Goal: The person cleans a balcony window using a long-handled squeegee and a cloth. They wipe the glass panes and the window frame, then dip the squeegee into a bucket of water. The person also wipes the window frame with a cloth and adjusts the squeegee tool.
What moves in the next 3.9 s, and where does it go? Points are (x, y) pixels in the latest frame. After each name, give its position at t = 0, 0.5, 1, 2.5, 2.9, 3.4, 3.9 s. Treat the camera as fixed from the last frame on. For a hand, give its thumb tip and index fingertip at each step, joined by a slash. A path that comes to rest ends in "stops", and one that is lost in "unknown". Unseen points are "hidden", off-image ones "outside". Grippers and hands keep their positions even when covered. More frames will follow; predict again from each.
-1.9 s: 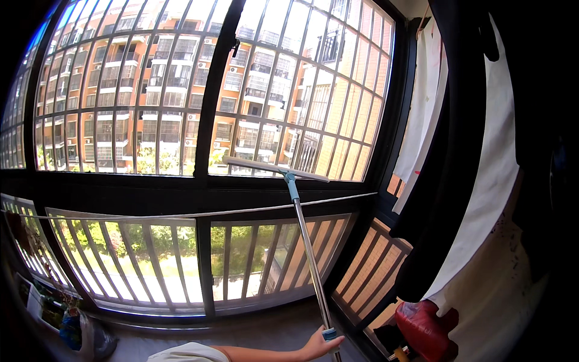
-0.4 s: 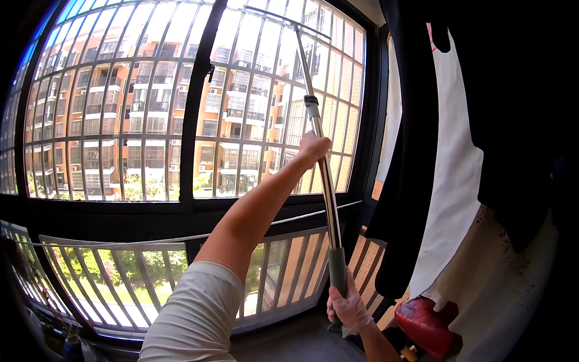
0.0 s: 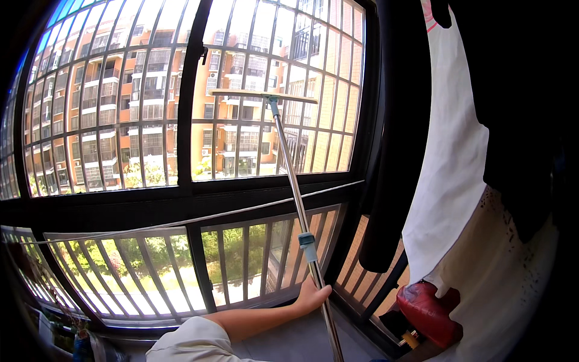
long-handled squeegee: (308, 244) (311, 295) (352, 98) (336, 346) (257, 332) (136, 356) (141, 357)
left hand: (327, 286)/(321, 282) (335, 333)/(324, 329) (370, 136)/(361, 135) (341, 358)/(338, 355) (258, 348)/(251, 343) (130, 354)/(127, 352) (132, 345)/(132, 348)
right hand: outside outside (356, 283)/(359, 285) outside outside outside (234, 355)/(228, 348)

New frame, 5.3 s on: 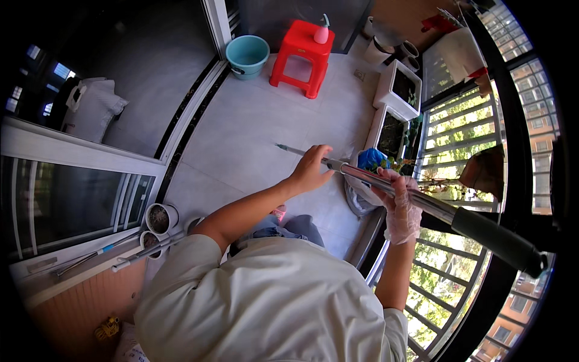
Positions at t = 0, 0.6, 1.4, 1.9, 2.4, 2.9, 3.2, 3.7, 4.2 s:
long-handled squeegee: (333, 165) outside outside (212, 3) outside outside outside outside outside
left hand: (339, 166)/(332, 155) outside outside (198, 7)/(193, 9) outside outside outside outside (268, 14)/(267, 14)
right hand: (402, 176)/(392, 178) (371, 55)/(367, 56) (320, 17)/(319, 21) (304, 15)/(302, 18) (306, 19)/(304, 22) (305, 18)/(303, 20) (306, 22)/(304, 25) (306, 25)/(305, 27) (335, 8)/(331, 7)

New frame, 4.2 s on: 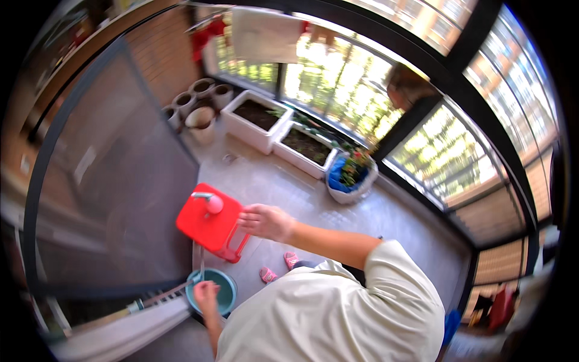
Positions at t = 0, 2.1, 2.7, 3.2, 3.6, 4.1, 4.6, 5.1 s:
brown and orange striped cloth: (409, 88) (473, 130) (475, 186) (466, 167) (463, 163) (470, 156) (472, 81) (493, 122)
left hand: (210, 282)/(207, 282) (418, 119)/(418, 121) (446, 162)/(445, 161) (450, 153)/(455, 162) (448, 142)/(446, 144) (473, 147)/(474, 147) (460, 146)/(459, 146) (454, 143)/(454, 143)
right hand: (251, 206)/(246, 210) (500, 119)/(496, 111) (502, 190)/(498, 186) (495, 180)/(494, 180) (484, 181)/(484, 177) (470, 157)/(468, 157) (470, 85)/(468, 78) (497, 123)/(497, 118)

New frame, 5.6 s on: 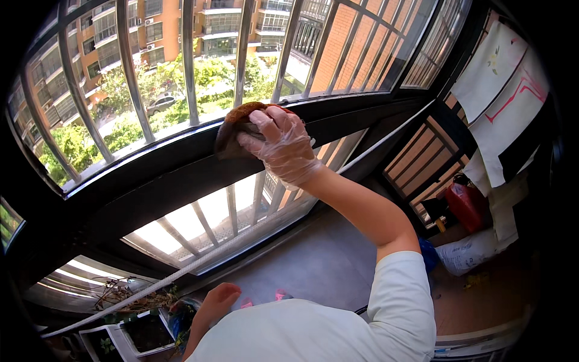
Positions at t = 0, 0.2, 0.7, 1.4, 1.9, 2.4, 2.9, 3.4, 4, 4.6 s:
brown and orange striped cloth: (244, 129) (297, 110) (387, 100) (422, 67) (389, 98) (370, 94) (248, 118) (113, 217) (433, 139) (397, 164)
left hand: (239, 296)/(239, 292) (243, 293)/(241, 289) (302, 261)/(299, 260) (341, 238)/(332, 236) (356, 220)/(349, 216) (375, 219)/(363, 219) (335, 249)/(323, 249) (294, 297)/(287, 299) (332, 247)/(325, 241) (398, 165)/(391, 162)
right hand: (254, 142)/(240, 136) (304, 118)/(295, 112) (389, 100)/(391, 93) (416, 73)/(425, 64) (388, 104)/(385, 101) (366, 102)/(364, 95) (225, 146)/(214, 139) (101, 247)/(91, 240) (435, 129)/(420, 114) (402, 172)/(403, 152)

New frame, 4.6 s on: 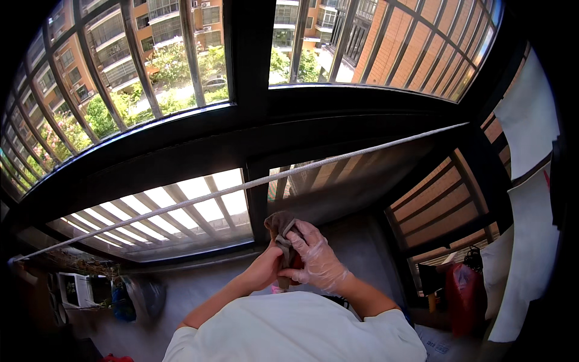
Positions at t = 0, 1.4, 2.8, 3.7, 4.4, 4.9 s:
brown and orange striped cloth: (284, 243) (381, 93) (416, 102) (432, 109) (481, 175) (470, 226)
left hand: (286, 245)/(295, 232) (236, 264)/(237, 261) (309, 218)/(310, 217) (324, 219)/(323, 219) (283, 95)/(298, 56) (288, 89)/(306, 56)
right hand: (289, 262)/(291, 228) (388, 115)/(375, 101) (419, 111)/(415, 105) (440, 95)/(435, 94) (494, 180)/(488, 166) (484, 226)/(482, 214)

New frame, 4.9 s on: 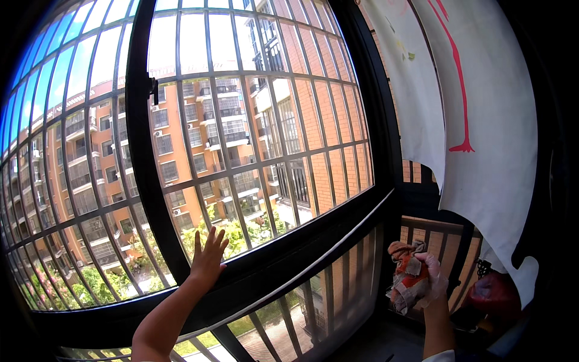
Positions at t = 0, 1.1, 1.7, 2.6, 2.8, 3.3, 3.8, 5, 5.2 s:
brown and orange striped cloth: (408, 274) (366, 283) (246, 314) (128, 96) (111, 82) (169, 270) (91, 108) (81, 217) (103, 200)
left hand: (227, 264)/(228, 239) (189, 270)/(187, 265) (259, 323)/(238, 301) outside outside outside outside outside outside
right hand: (421, 262)/(414, 256) (368, 272)/(357, 261) (252, 294)/(240, 283) (131, 95)/(126, 78) (106, 84)/(105, 83) (163, 281)/(150, 280) (91, 122)/(86, 112) (93, 232)/(83, 232) (88, 217)/(77, 210)

